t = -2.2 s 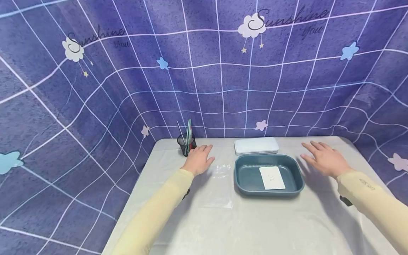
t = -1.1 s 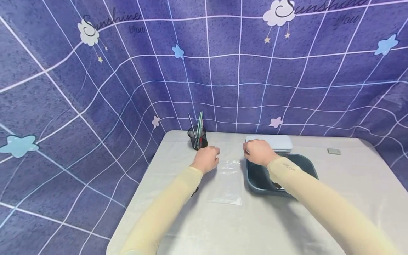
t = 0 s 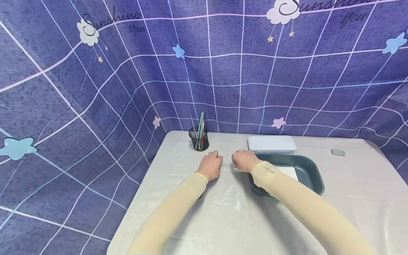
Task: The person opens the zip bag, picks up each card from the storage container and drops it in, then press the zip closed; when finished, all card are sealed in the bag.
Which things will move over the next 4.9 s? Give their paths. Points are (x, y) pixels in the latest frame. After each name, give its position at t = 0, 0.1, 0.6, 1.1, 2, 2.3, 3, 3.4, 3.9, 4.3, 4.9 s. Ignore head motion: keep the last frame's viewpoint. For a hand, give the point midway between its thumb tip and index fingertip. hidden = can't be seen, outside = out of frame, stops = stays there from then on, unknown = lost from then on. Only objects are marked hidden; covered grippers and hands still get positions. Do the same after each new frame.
clear plastic zip bag: (226, 186) (227, 185) (228, 173) (232, 161) (230, 163) (232, 165) (234, 165) (234, 159) (235, 161) stops
left hand: (216, 165) (216, 164) (216, 155) (220, 146) (215, 148) (228, 154) (228, 154) (226, 155) (230, 159) stops
right hand: (232, 165) (233, 164) (233, 157) (237, 150) (240, 158) (239, 159) (236, 160) (231, 159) (231, 156) (233, 160) (241, 161)

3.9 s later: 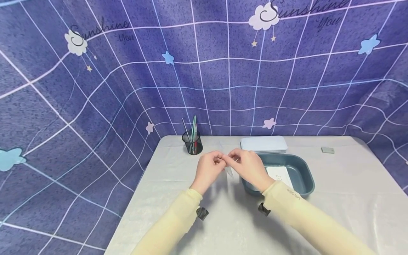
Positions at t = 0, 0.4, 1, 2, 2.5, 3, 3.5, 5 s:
left hand: (221, 161) (224, 162) (221, 162) (211, 161) (218, 153) (208, 155) (203, 163) (219, 163)
right hand: (222, 158) (224, 161) (232, 163) (239, 160) (231, 161) (234, 158) (236, 159) (239, 163)

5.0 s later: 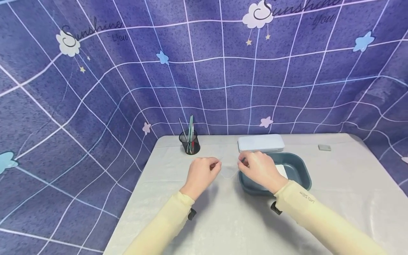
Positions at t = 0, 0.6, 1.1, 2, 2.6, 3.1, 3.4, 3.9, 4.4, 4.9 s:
white paper card with writing: (281, 171) (281, 171) (281, 171) (275, 176) (276, 176) (276, 173) (276, 172) (275, 173) (267, 167) (242, 155)
right hand: (235, 163) (255, 156) (269, 161) (270, 175) (271, 175) (274, 167) (278, 165) (281, 168) (275, 166) (262, 157)

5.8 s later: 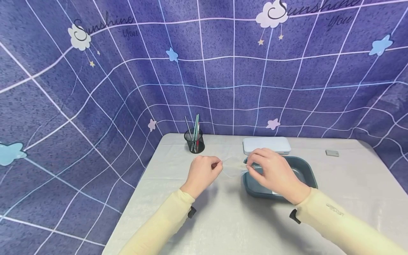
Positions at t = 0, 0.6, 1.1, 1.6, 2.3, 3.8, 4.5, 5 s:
white paper card with writing: (238, 165) (233, 167) (231, 168) (230, 168) (231, 170) stops
right hand: (245, 167) (235, 169) (233, 171) (231, 169) (231, 169) (278, 176) (278, 178) (280, 175)

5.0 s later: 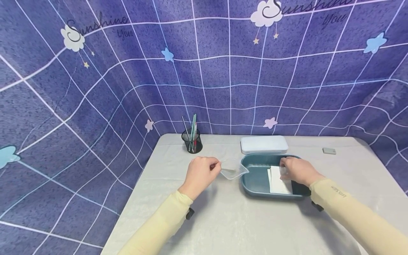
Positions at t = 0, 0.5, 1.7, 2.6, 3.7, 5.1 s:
white paper card with writing: (280, 179) (283, 179) (260, 162) (238, 167) (230, 171) (229, 169)
right hand: (277, 173) (280, 170) (266, 161) (245, 169) (230, 171) (229, 170)

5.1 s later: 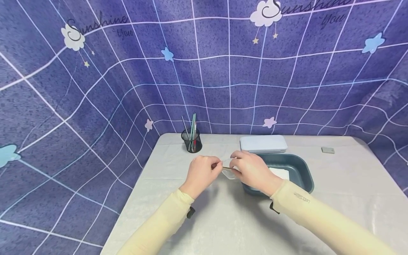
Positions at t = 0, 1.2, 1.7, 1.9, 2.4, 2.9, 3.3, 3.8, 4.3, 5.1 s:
white paper card with writing: (280, 174) (280, 174) (280, 174) (278, 180) (279, 179) (280, 176) (279, 177) (272, 170) (253, 155) (232, 164)
right hand: (228, 169) (271, 159) (274, 170) (274, 174) (274, 175) (277, 168) (278, 169) (271, 166) (260, 156) (242, 167)

